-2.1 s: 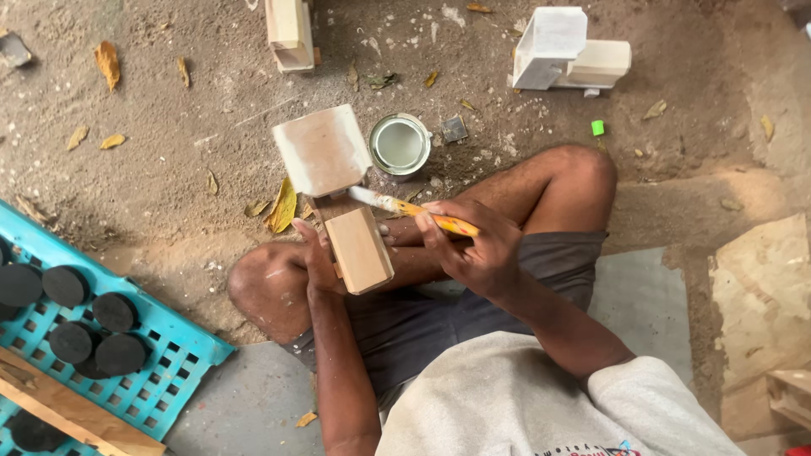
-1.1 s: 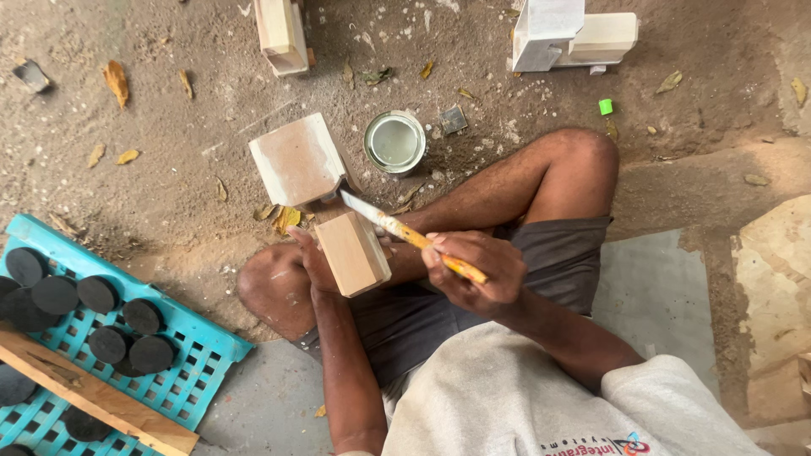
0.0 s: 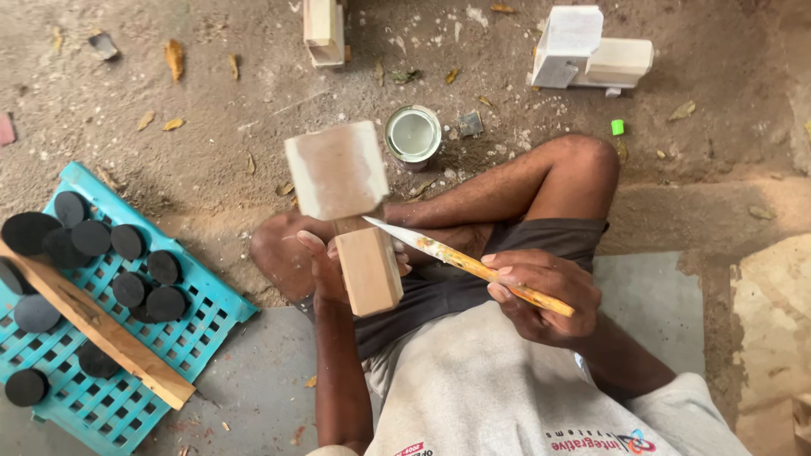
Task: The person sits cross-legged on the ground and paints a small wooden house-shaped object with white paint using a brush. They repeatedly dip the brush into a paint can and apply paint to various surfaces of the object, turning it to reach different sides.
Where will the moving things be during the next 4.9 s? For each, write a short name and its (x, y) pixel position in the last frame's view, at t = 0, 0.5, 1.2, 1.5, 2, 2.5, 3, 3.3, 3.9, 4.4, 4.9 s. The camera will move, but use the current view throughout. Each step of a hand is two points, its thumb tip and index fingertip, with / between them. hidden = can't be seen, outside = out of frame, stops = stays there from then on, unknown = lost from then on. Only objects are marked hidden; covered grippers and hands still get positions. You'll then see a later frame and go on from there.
partly painted wooden toy truck: (350, 215) (375, 214) (389, 210) (397, 206) (415, 201) (423, 196) (420, 192) (419, 195) (411, 191) (403, 184) (393, 181)
yellow-handled paintbrush: (466, 263) (483, 264) (523, 259) (500, 251) (499, 236) (500, 234) (502, 238) (475, 236) (452, 228) (433, 220) (462, 219)
left hand: (295, 240)/(389, 241) (307, 238)/(404, 236) (316, 233)/(410, 226) (326, 230)/(409, 226) (342, 223)/(405, 211) (353, 221)/(410, 209) (350, 221)/(410, 208) (350, 221)/(407, 209) (343, 222)/(403, 207) (333, 216)/(395, 201) (324, 216)/(396, 203)
right hand: (494, 281)/(510, 271) (499, 283)/(518, 271) (560, 278)/(578, 263) (518, 268)/(539, 256) (532, 257)/(550, 241) (524, 261)/(545, 242) (530, 254)/(547, 241) (483, 258)/(500, 236) (458, 254)/(473, 234) (448, 248)/(455, 223) (485, 239)/(486, 219)

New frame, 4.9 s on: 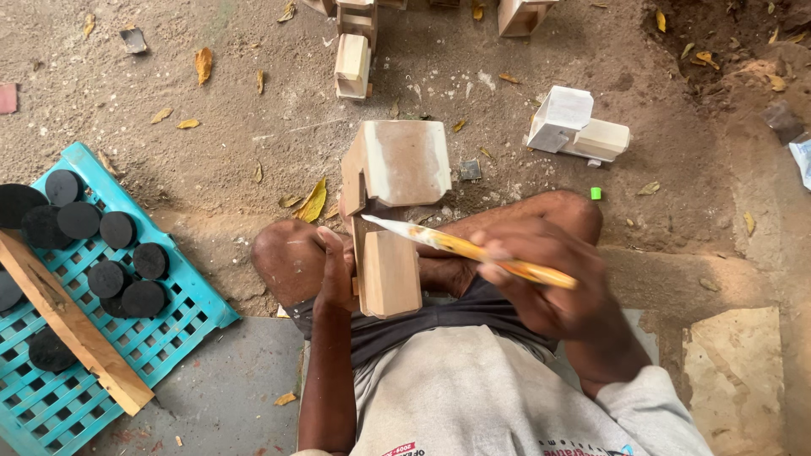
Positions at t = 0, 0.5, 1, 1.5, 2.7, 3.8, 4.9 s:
partly painted wooden toy truck: (389, 210) (353, 226) (334, 230) (338, 226) (336, 217) (357, 221) (351, 226)
yellow-handled paintbrush: (466, 250) (565, 229) (447, 170) (445, 166) (494, 194) (445, 268) (456, 282)
left hand: (319, 234)/(387, 231) (294, 233)/(300, 227) (295, 243)/(346, 240) (290, 244)/(359, 243) (285, 234)/(332, 233) (296, 243)/(371, 238) (292, 250)/(358, 240)
right hand: (485, 270)/(488, 252) (597, 244)/(609, 227) (448, 175)/(454, 163) (446, 166)/(452, 159) (508, 208)/(511, 194) (454, 295)/(469, 281) (469, 315)/(486, 298)

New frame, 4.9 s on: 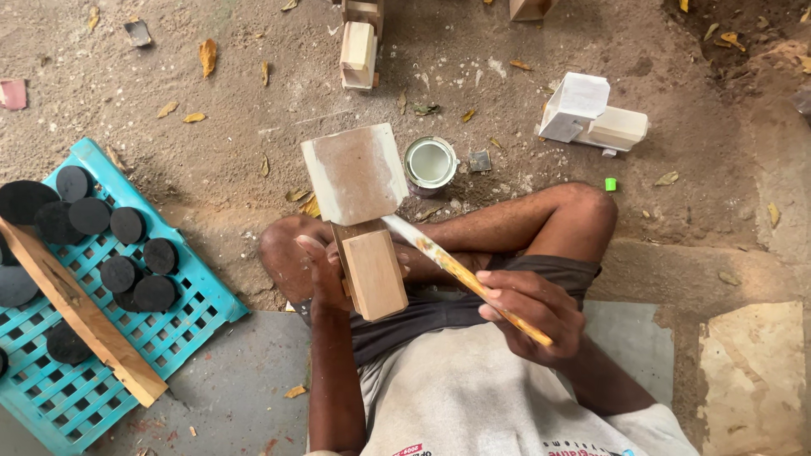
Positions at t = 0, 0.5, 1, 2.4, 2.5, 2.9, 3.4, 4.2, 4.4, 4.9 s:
partly painted wooden toy truck: (359, 219) (380, 219) (379, 218) (406, 214) (401, 214) (380, 220) (349, 231) (343, 233) (353, 234) (384, 233)
yellow-handled paintbrush: (465, 277) (459, 285) (477, 283) (492, 297) (490, 300) (445, 274) (435, 270) (473, 281) (456, 282) (432, 278)
left hand: (300, 243)/(366, 233) (314, 243)/(377, 234) (312, 241)/(378, 233) (341, 240)/(397, 230) (335, 237)/(398, 233) (315, 246)/(388, 243) (290, 249)/(367, 248) (289, 254)/(360, 228) (293, 252)/(371, 240) (312, 253)/(388, 251)
right hand: (478, 311)/(496, 294) (462, 310)/(480, 297) (483, 308)/(502, 295) (497, 324)/(519, 309) (502, 331)/(527, 315) (453, 297)/(475, 281) (438, 282)/(456, 267) (492, 301)/(511, 283) (465, 299)/(483, 284) (441, 315)/(450, 289)

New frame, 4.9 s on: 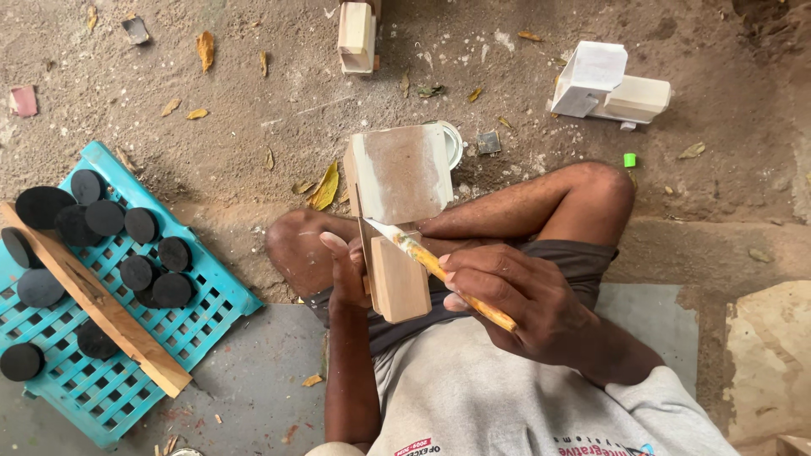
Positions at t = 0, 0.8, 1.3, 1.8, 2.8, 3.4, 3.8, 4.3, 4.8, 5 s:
partly painted wooden toy truck: (394, 220) (403, 219) (421, 210) (423, 208) (414, 209) (394, 207) stops
yellow-handled paintbrush: (438, 270) (478, 261) (453, 270) (458, 259) (454, 267) (497, 276) (496, 274) (460, 264) (476, 276) (461, 266)
left hand: (322, 244)/(399, 238) (326, 241)/(407, 238) (348, 234)/(409, 221) (351, 232)/(413, 221) (340, 232)/(409, 225) (323, 236)/(405, 232) (325, 235)/(401, 231) stops
right hand: (449, 307)/(457, 281) (499, 289)/(510, 273) (447, 303)/(471, 276) (453, 288)/(463, 267) (454, 304)/(470, 282) (502, 309)/(525, 290) (490, 303)/(514, 279) (463, 294)/(471, 276) (473, 307)/(497, 294) (467, 296)/(476, 282)

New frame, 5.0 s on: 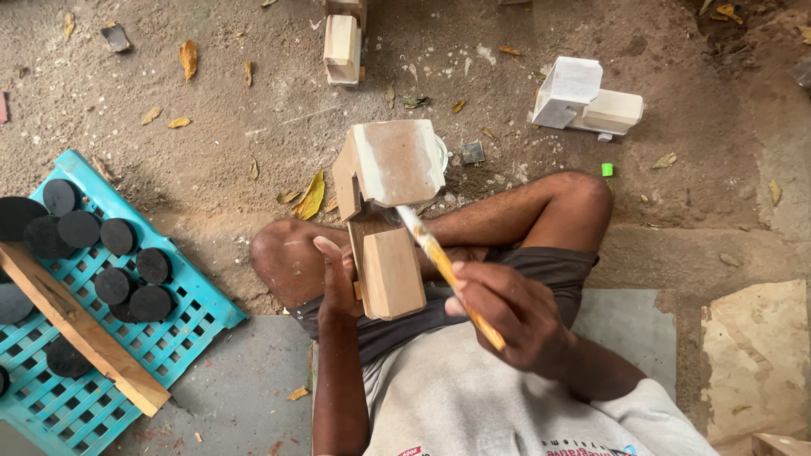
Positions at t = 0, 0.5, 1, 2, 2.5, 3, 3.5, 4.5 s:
partly painted wooden toy truck: (384, 213) (379, 209) (381, 209) (377, 216) (378, 216) (387, 220) (384, 217) (362, 232)
yellow-handled paintbrush: (449, 274) (449, 271) (471, 270) (484, 275) (493, 279) (464, 258) (502, 274) (489, 276)
left hand: (315, 242)/(386, 241) (312, 242)/(382, 241) (313, 243)/(385, 239) (306, 246)/(392, 242) (308, 246)/(393, 243) (315, 246)/(392, 243) (311, 244)/(390, 238) (290, 256)/(385, 254)
right hand: (454, 303)/(464, 290) (463, 297)/(476, 287) (480, 291)/(493, 282) (505, 301)/(524, 290) (516, 310)/(534, 290) (485, 283)/(491, 269) (524, 296)/(540, 288) (494, 294)/(516, 276)

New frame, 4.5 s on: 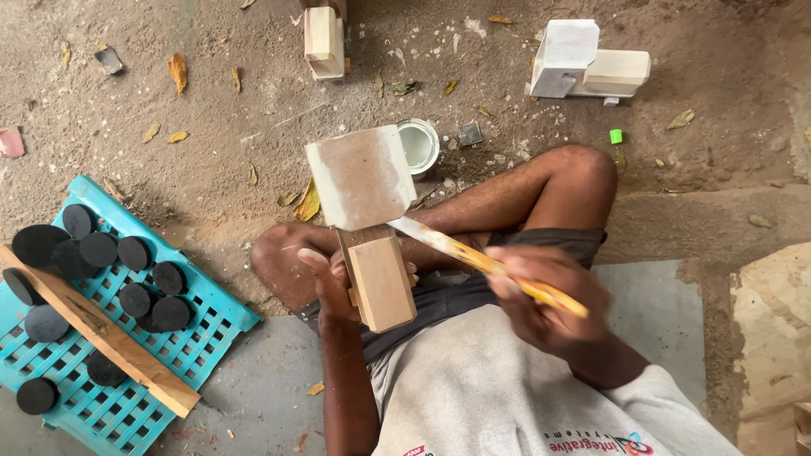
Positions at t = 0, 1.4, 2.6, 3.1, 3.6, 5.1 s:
partly painted wooden toy truck: (366, 225) (327, 227) (371, 219) (408, 213) (411, 213) (322, 200)
yellow-handled paintbrush: (487, 263) (472, 293) (587, 196) (465, 154) (452, 152) (460, 113)
left hand: (297, 256)/(392, 245) (281, 274)/(307, 235) (328, 233)/(397, 215) (359, 225)/(404, 206) (341, 238)/(412, 197) (292, 247)/(291, 209)
right hand: (494, 281)/(514, 262) (499, 341)/(514, 324) (589, 224)/(596, 209) (461, 224)/(414, 128) (471, 218)/(400, 131) (467, 109)/(475, 105)

